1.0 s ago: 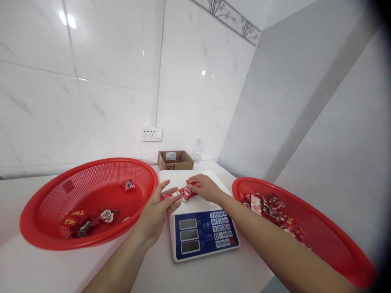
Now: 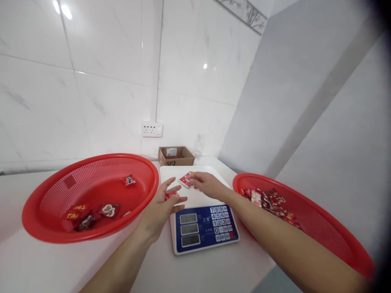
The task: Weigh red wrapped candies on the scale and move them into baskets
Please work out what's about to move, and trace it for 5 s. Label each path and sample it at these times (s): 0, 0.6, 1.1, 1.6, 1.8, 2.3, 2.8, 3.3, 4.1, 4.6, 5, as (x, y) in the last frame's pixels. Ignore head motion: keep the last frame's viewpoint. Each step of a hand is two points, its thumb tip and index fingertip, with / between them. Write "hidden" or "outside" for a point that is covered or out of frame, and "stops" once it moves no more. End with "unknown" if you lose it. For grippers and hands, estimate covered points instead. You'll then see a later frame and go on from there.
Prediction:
small red wrapped candy: (171, 195) (183, 190) (190, 187) (190, 191) (195, 185) (195, 185) (195, 185) (195, 185) (195, 185) hidden hidden
orange-red wrapped candy: hidden hidden hidden hidden hidden hidden hidden hidden (220, 183) (206, 192) (206, 192)
white and red patterned candy packet: hidden hidden hidden hidden hidden hidden hidden hidden (222, 172) (199, 172) (190, 192)
left hand: (180, 192)/(175, 178) (186, 197)/(171, 172) (186, 197)/(173, 173) (187, 196)/(175, 173) (186, 194)/(173, 172) (191, 195)/(177, 173) (190, 199)/(179, 176) (190, 198)/(179, 176) (191, 199)/(183, 179) (189, 198)/(181, 178) (189, 198)/(180, 178)
right hand: (190, 181)/(187, 181) (194, 181)/(194, 177) (194, 188)/(190, 186) (187, 188)/(186, 173) (193, 183)/(189, 171) (274, 218)/(268, 205) (284, 225)/(270, 216) (286, 241)/(278, 235) (220, 179)/(218, 177) (200, 177)/(196, 163) (193, 181)/(190, 176)

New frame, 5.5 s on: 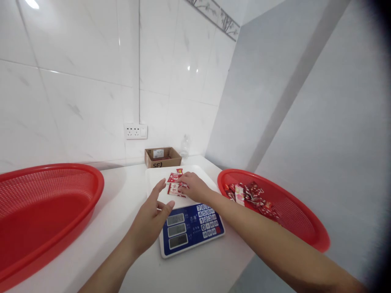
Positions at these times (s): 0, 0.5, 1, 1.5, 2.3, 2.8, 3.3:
left hand: (172, 198)/(164, 180) (173, 199)/(165, 180) (179, 204)/(173, 185) (218, 232)/(221, 233) (246, 223)/(244, 213) (256, 200)/(255, 195) (192, 181)/(189, 181)
right hand: (180, 187)/(177, 183) (178, 171)/(179, 179) (226, 233)/(220, 239) (211, 254)/(212, 266) (205, 273)/(204, 270) unknown

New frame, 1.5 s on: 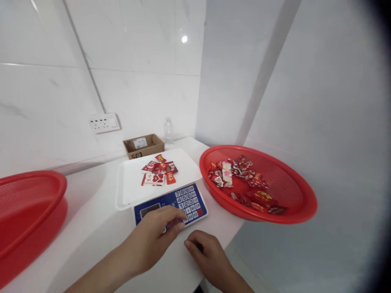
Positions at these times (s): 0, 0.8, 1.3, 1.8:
left hand: (183, 223)/(189, 223) (227, 202)/(228, 191) (237, 177)/(237, 171) (155, 171)/(154, 171)
right hand: (187, 241)/(188, 252) (183, 258)/(183, 255) unknown

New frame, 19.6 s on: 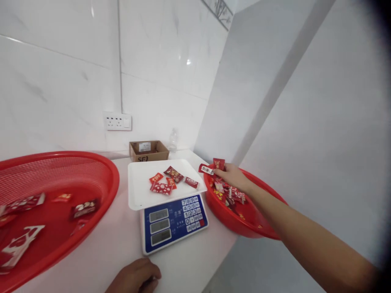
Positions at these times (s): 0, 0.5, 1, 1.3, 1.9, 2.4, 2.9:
narrow red candy with white label: (206, 169) (191, 184) (191, 184) (191, 184) (188, 179) (182, 271) (156, 288)
dark red candy packet: (219, 164) (188, 174) (184, 173) (182, 173) (172, 176) stops
right hand: (213, 172)/(213, 174) (186, 181)/(189, 181) unknown

